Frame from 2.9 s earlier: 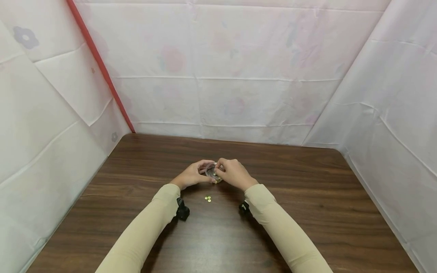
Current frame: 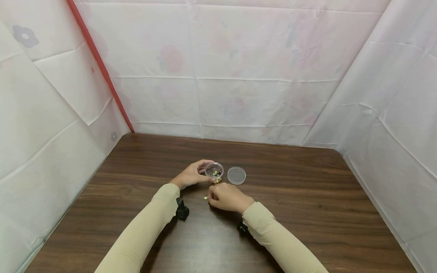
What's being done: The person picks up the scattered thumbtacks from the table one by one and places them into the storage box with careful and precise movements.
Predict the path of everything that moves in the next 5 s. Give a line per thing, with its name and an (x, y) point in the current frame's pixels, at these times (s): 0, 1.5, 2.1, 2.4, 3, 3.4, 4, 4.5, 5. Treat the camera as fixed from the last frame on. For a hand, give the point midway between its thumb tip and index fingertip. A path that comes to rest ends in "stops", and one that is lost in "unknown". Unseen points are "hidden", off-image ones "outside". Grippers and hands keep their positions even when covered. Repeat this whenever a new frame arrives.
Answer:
gold thumbtack: (209, 200) (213, 179) hidden hidden hidden hidden hidden hidden hidden
right hand: (205, 201) (207, 179) (206, 173) (205, 173) (204, 182) unknown

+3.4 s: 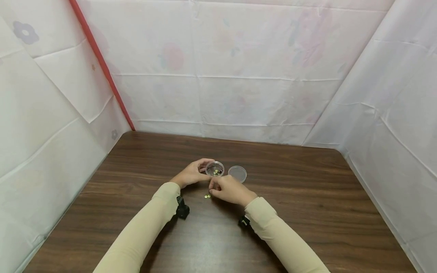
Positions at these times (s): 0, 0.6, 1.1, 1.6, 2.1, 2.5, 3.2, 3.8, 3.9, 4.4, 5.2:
gold thumbtack: (209, 196) (208, 197) (208, 197) (209, 197) (209, 196) (210, 191) (214, 174) hidden hidden hidden hidden

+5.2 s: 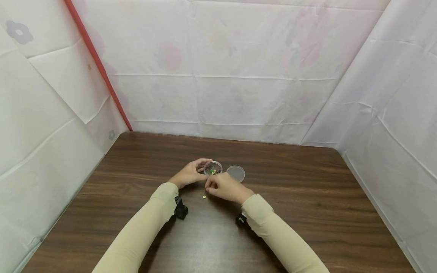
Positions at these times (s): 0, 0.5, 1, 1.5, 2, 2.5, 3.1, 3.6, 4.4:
gold thumbtack: (204, 196) (203, 197) (204, 197) (204, 197) (205, 195) (208, 189) (213, 171) hidden hidden
right hand: (200, 190) (197, 198) (198, 198) (198, 198) (199, 196) (201, 190) (207, 172) (204, 170) (209, 174)

